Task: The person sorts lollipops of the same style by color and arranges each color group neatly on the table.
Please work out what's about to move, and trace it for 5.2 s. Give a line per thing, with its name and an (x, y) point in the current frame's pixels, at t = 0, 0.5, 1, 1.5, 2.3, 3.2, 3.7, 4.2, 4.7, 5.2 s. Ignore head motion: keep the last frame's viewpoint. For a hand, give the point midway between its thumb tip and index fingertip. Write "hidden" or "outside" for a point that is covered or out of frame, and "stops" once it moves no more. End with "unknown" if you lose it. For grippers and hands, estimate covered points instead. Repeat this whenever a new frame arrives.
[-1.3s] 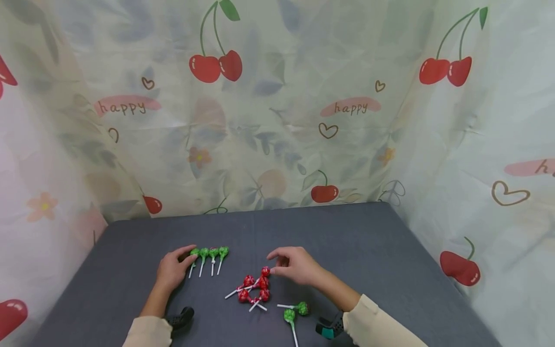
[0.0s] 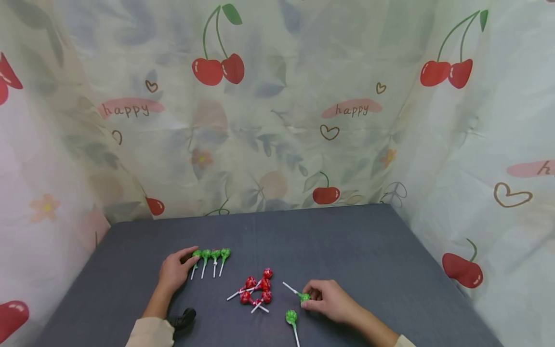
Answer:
green lollipop: (301, 296) (301, 272) (292, 257) (283, 246) (262, 242) (239, 256) (235, 258) stops
right hand: (301, 298) (299, 271) (290, 252) (283, 239) (260, 234) (239, 247) stops

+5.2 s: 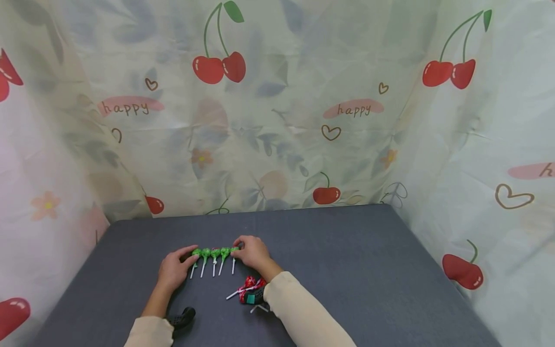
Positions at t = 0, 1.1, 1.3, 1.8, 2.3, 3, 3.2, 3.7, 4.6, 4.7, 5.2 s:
green lollipop: (292, 323) (292, 323) (292, 323) (292, 323) (292, 323) (292, 323) (293, 320) (293, 307) (277, 253) (274, 249) (261, 243)
right hand: (234, 247) (238, 243) (243, 243) (268, 261) (284, 295) (287, 314) (288, 312) (286, 297) (272, 245) (270, 241) (258, 235)

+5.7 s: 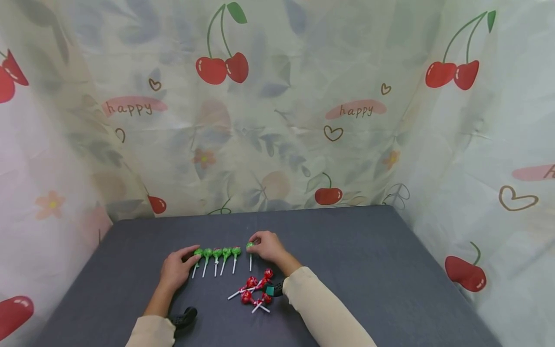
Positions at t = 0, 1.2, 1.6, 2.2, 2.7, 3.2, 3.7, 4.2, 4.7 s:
red lollipop: (265, 278) (265, 278) (265, 278) (265, 278) (265, 278) (265, 278) (265, 276) (266, 275) (268, 266)
right hand: (250, 244) (246, 246) (246, 245) (254, 240) (264, 245) (269, 260) (267, 266) (267, 270) (269, 260)

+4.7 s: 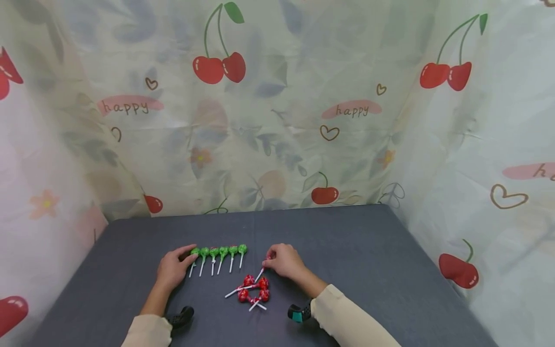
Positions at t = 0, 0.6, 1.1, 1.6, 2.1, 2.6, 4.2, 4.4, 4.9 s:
red lollipop: (265, 265) (262, 250) (270, 250) stops
right hand: (266, 259) (261, 245) (268, 244) (271, 243) (269, 244) (270, 245) (272, 240) (274, 236) (267, 254)

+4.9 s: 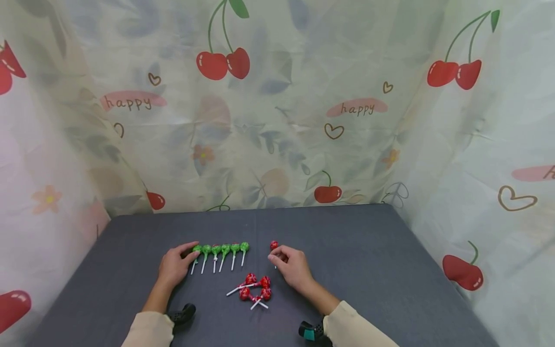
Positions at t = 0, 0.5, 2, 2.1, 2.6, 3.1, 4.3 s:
red lollipop: (262, 282) (262, 282) (265, 279) (268, 276) (279, 265) (285, 255) (284, 249)
right hand: (270, 253) (263, 271) (266, 274) (268, 272) (276, 255) (283, 246) (281, 242)

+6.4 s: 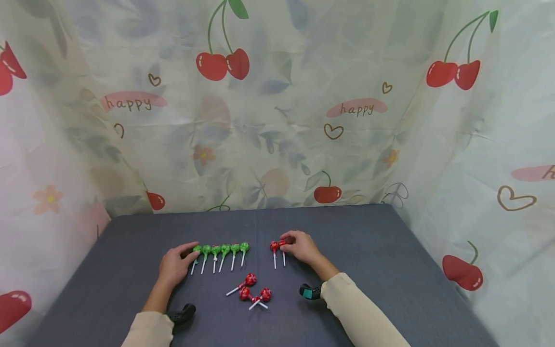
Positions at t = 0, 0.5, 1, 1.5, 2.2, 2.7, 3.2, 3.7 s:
red lollipop: (262, 297) (262, 297) (262, 297) (262, 297) (262, 297) (263, 299) (276, 289) (289, 268)
right hand: (281, 240) (283, 237) (278, 246) (267, 269) (262, 287) (263, 289) (274, 278) (287, 259)

